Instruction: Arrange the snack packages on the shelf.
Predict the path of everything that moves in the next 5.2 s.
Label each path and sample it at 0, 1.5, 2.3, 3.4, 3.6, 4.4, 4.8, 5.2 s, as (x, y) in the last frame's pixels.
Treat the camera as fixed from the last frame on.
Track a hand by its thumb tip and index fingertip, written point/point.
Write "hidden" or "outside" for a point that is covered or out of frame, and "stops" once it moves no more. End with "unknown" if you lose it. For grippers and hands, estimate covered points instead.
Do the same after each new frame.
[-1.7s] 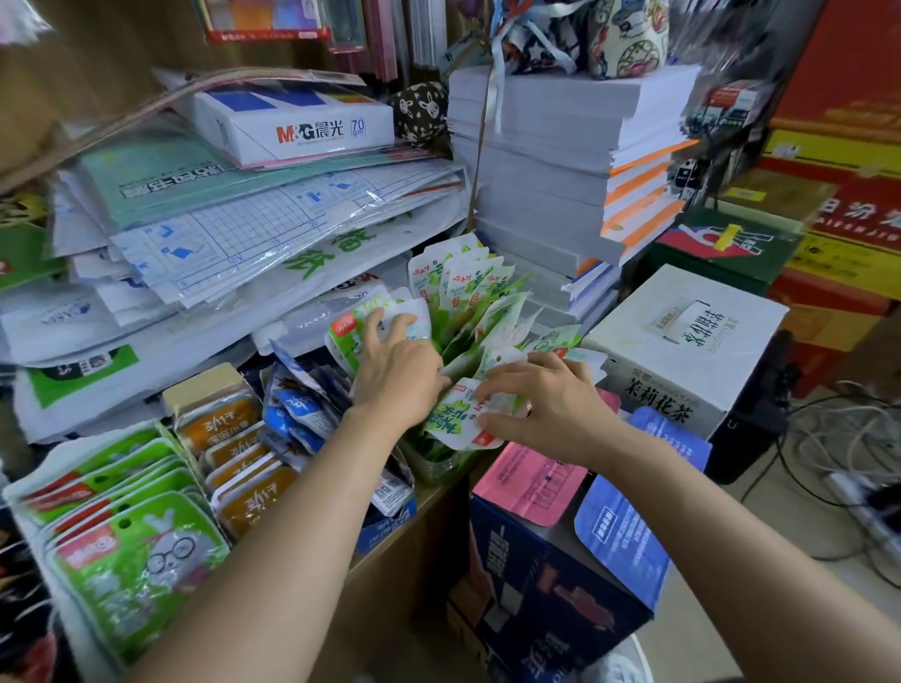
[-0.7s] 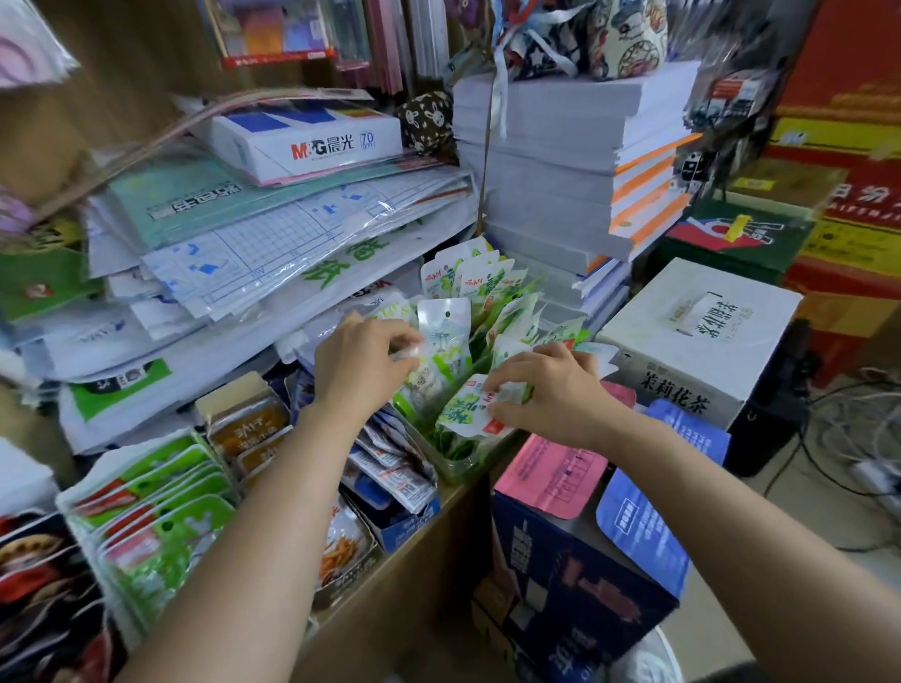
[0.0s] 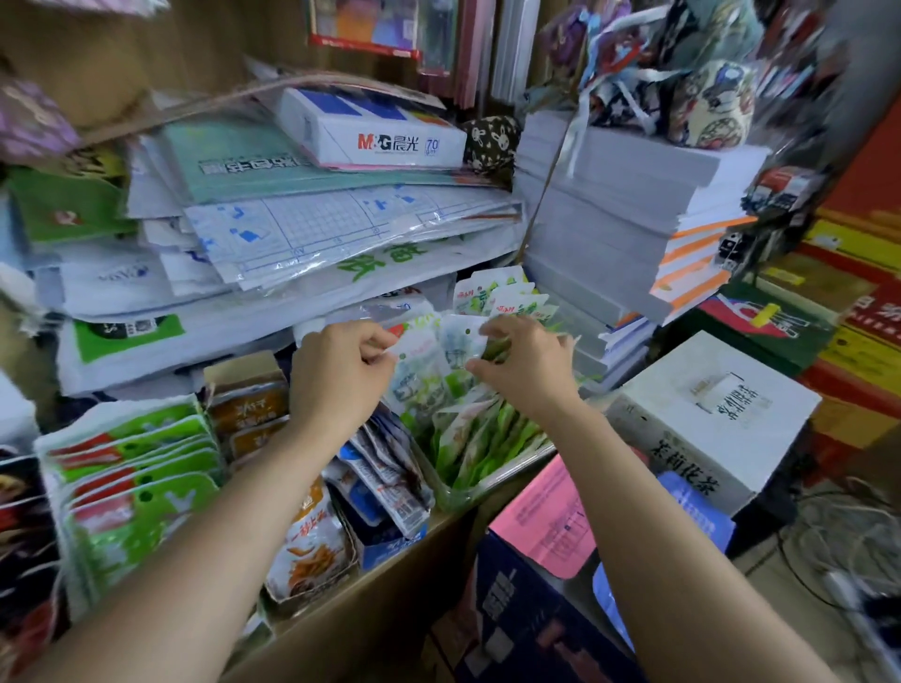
bunch of green and white snack packets: (429, 366) (425, 380) (441, 382) (477, 404) (472, 406) (459, 403) (448, 382) (453, 376)
left hand: (386, 349)/(393, 337) (409, 362)/(407, 334) (442, 395)/(435, 374) (511, 387)/(506, 343) (496, 386)/(490, 372) (447, 406)/(449, 365) (518, 447)/(514, 399) (488, 426)/(484, 384)
right hand: (469, 357)/(479, 338) (480, 399)/(481, 401) (454, 390)/(447, 386) (512, 442)/(516, 441) (511, 440)/(514, 439) (521, 400)/(507, 373) (557, 458)/(545, 455) (541, 427)/(547, 385)

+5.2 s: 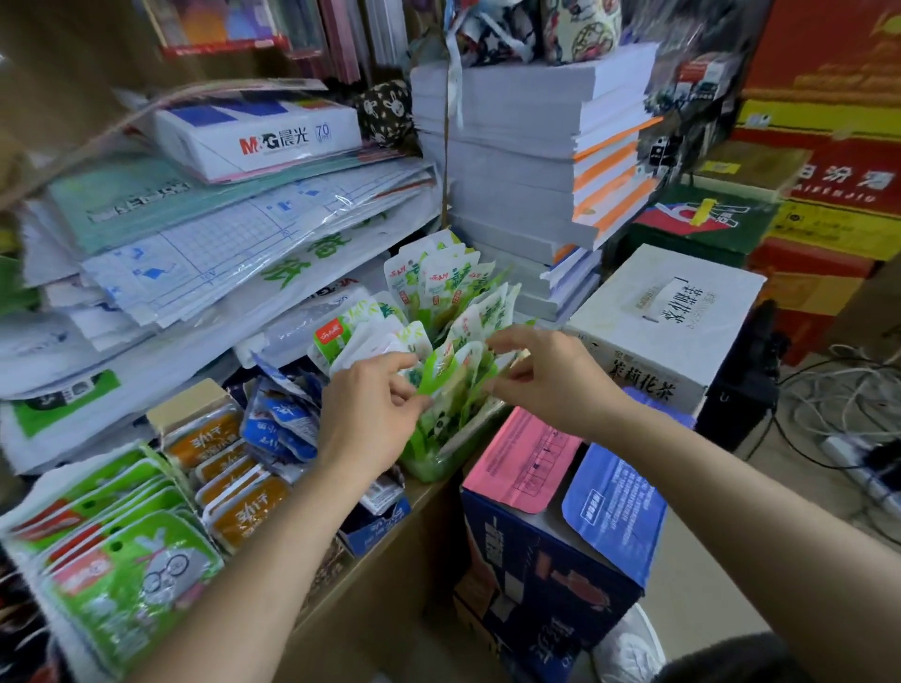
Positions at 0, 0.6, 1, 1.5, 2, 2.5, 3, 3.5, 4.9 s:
bunch of green and white snack packets: (390, 355) (370, 349) (374, 356) (403, 376) (404, 389) (403, 387) (400, 382) (386, 361) (388, 376)
small bunch of bamboo shoot packets: (462, 387) (424, 371) (431, 371) (470, 309) (484, 355) (492, 371) (435, 395) (434, 362) (424, 396)
left hand: (436, 393)/(424, 353) (392, 428)/(386, 420) (400, 424)/(399, 415) (396, 401)/(388, 361) (380, 385)/(368, 384) (374, 381)/(364, 379) (375, 385)/(383, 365) (399, 413)/(402, 379) (397, 398)/(375, 340)
right hand: (485, 380)/(485, 338) (429, 339)/(445, 263) (428, 360)/(418, 321) (495, 272)/(498, 266) (507, 340)/(503, 331) (510, 357)/(501, 344) (444, 376)/(436, 362) (445, 330)/(444, 323) (426, 376)/(425, 369)

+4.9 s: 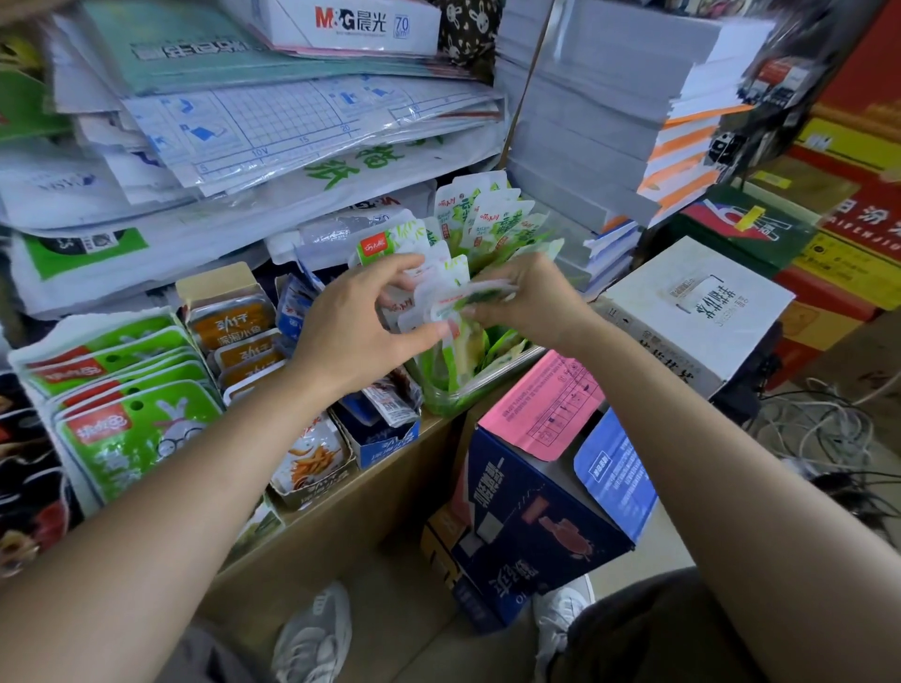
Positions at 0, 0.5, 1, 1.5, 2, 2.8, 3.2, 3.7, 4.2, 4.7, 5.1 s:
bunch of green and white snack packets: (429, 303) (442, 317) (440, 294) (443, 303) (444, 307) (432, 315) (445, 314) (411, 297) stops
small bunch of bamboo shoot packets: (458, 331) (486, 368) (470, 341) (457, 336) (454, 333) (439, 338) (458, 333) hidden hidden hidden hidden
green panda bamboo shoot packet: hidden hidden hidden hidden (516, 326) (498, 305) (566, 235) (579, 286) (582, 289) (578, 296) (575, 287)
left hand: (445, 323)/(428, 262) (438, 318)/(419, 321) (451, 314)/(462, 280) (448, 334)/(440, 291) (439, 333)/(435, 271) (428, 290)/(436, 259) (429, 294)/(438, 259) (515, 292)/(503, 230) (525, 269)/(522, 249) (516, 266)/(513, 258) (529, 257)/(519, 262)
right hand: (465, 312)/(465, 305) (512, 364)/(496, 335) (481, 316)/(481, 315) (491, 313)/(488, 306) (513, 316)/(517, 320) (526, 275)/(533, 287) (598, 217)/(593, 225) (595, 268)/(608, 290) (604, 267)/(609, 228) (553, 327)/(556, 291) (575, 273)/(578, 264)

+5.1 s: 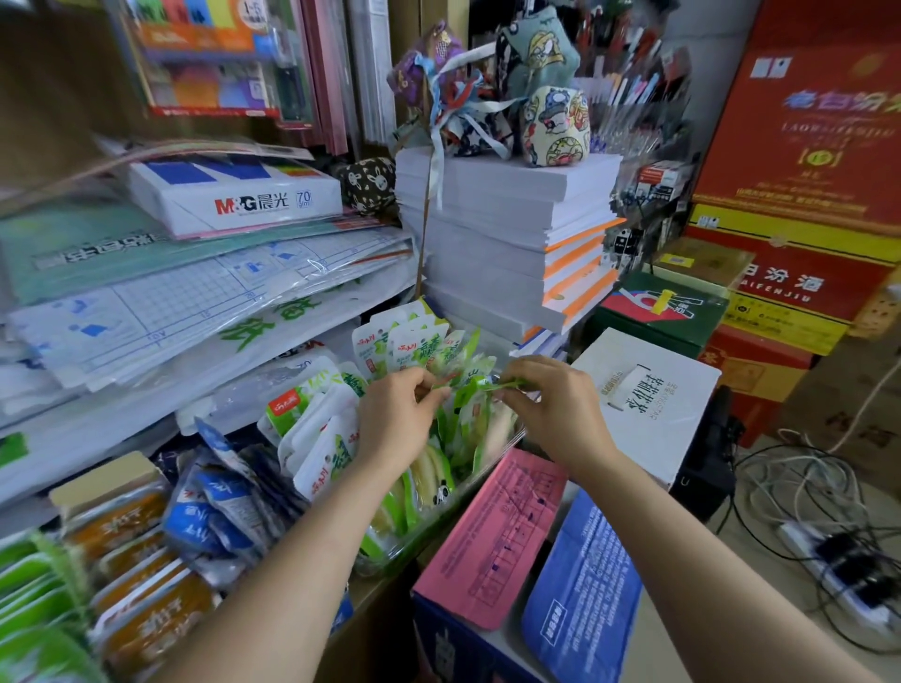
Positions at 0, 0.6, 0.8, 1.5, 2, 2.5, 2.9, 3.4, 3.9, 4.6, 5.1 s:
bunch of green and white snack packets: (331, 446) (345, 448) (355, 464) (361, 455) (348, 455) (350, 463) (361, 459) (373, 469) (365, 473) (390, 468) (389, 462)
small bunch of bamboo shoot packets: hidden hidden hidden (382, 481) (381, 474) (381, 470) (393, 468) (399, 483) (394, 486) (408, 464) (405, 472)
green panda bamboo shoot packet: (489, 418) (452, 417) (465, 420) (459, 411) (487, 416) stops
left hand: (449, 386)/(440, 391) (426, 464)/(410, 425) (424, 491)/(417, 445) (400, 479)/(376, 412) (343, 474)/(287, 399) (344, 464)/(306, 416) (353, 415)/(310, 360) (341, 444)/(322, 427) (332, 456)/(320, 401) (384, 466)/(362, 385) (383, 463)/(361, 381)
right hand: (495, 395)/(497, 386) (439, 436)/(433, 361) (453, 417)/(458, 384) (456, 381)/(463, 379) (360, 460)/(394, 372) (351, 454)/(362, 445) (372, 433)/(382, 376) (363, 374)/(354, 362) (320, 368)/(316, 374) (382, 358)/(361, 324) (425, 326)/(417, 300)

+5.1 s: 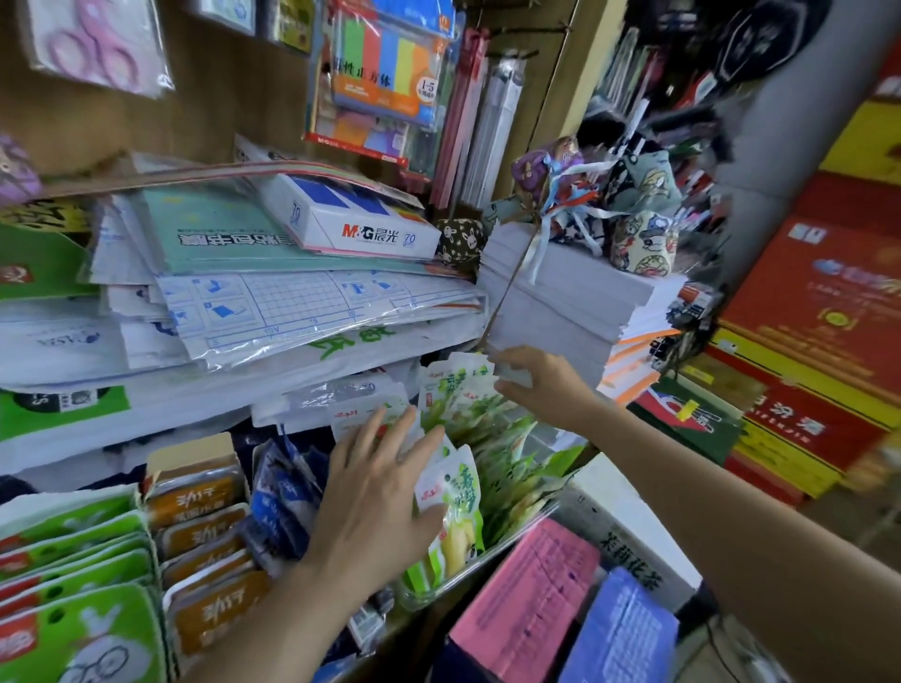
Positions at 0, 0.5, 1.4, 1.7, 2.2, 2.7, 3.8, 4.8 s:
bunch of green and white snack packets: (436, 500) (437, 484) (425, 476) stops
small bunch of bamboo shoot packets: (453, 514) (473, 522) (463, 517) stops
bunch of blue and white snack packets: (286, 496) (286, 496) (315, 528) (313, 511) (318, 518) (314, 509) (340, 510) (335, 536)
left hand: (452, 502)/(446, 419) (460, 529)/(472, 511) (209, 679)/(225, 570) (248, 627)/(231, 544) (238, 598)/(235, 522) (269, 538)/(313, 474) (331, 556)/(363, 452) (325, 527)/(326, 499)
right hand: (497, 381)/(492, 355) (561, 497)/(548, 489) (338, 645)/(349, 586) (372, 581)/(368, 549) (377, 561)/(366, 526) (352, 550)/(392, 473) (318, 559)/(351, 480) (327, 588)/(365, 512)

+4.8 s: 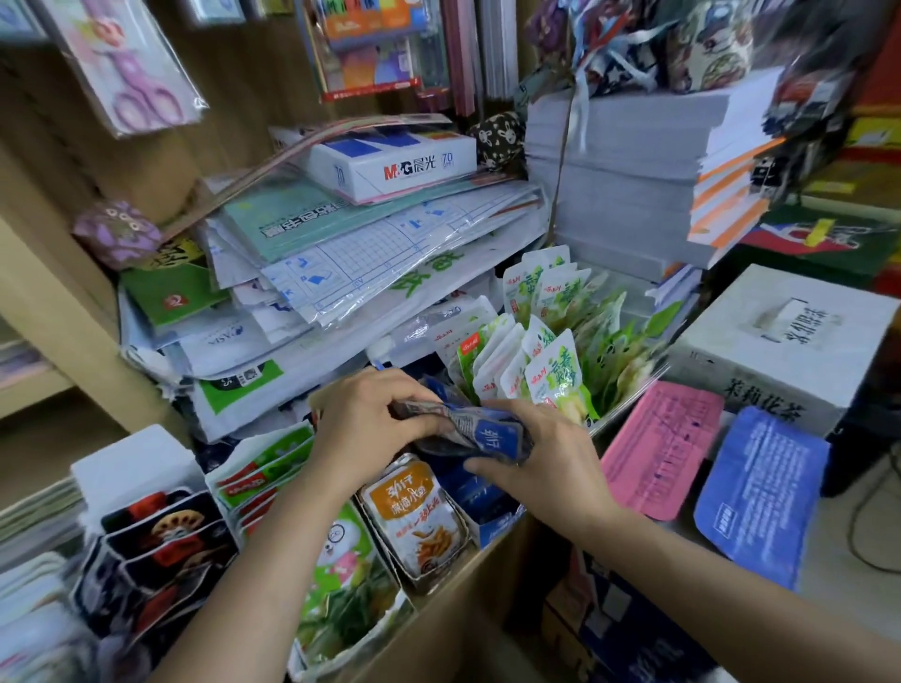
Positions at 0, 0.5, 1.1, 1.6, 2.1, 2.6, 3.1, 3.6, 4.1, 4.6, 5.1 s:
bunch of blue and white snack packets: (462, 430) (432, 434) (442, 425) (436, 438) (432, 441) (341, 439) (330, 441) (334, 441) stops
few blue and white snack packets: hidden hidden hidden hidden (465, 409) (437, 422) (419, 432) (428, 417) (417, 404) stops
left hand: (450, 421)/(443, 401) (436, 469)/(439, 408) (428, 409)/(382, 396) (462, 410)/(418, 392) (442, 433)/(394, 393) (332, 430)/(302, 392) (323, 432)/(293, 391) (324, 432)/(292, 389) (326, 430)/(283, 381) (329, 434)/(273, 378) (330, 432)/(287, 390)
right hand: (466, 464)/(478, 404) (465, 460)/(453, 416) (475, 442)/(462, 403) (466, 538)/(449, 431) (477, 435)/(467, 392) (453, 431)/(468, 409) (443, 439)/(428, 423) (452, 418)/(432, 395) (422, 384)/(406, 381) (466, 483)/(443, 420) (454, 411)/(442, 400)

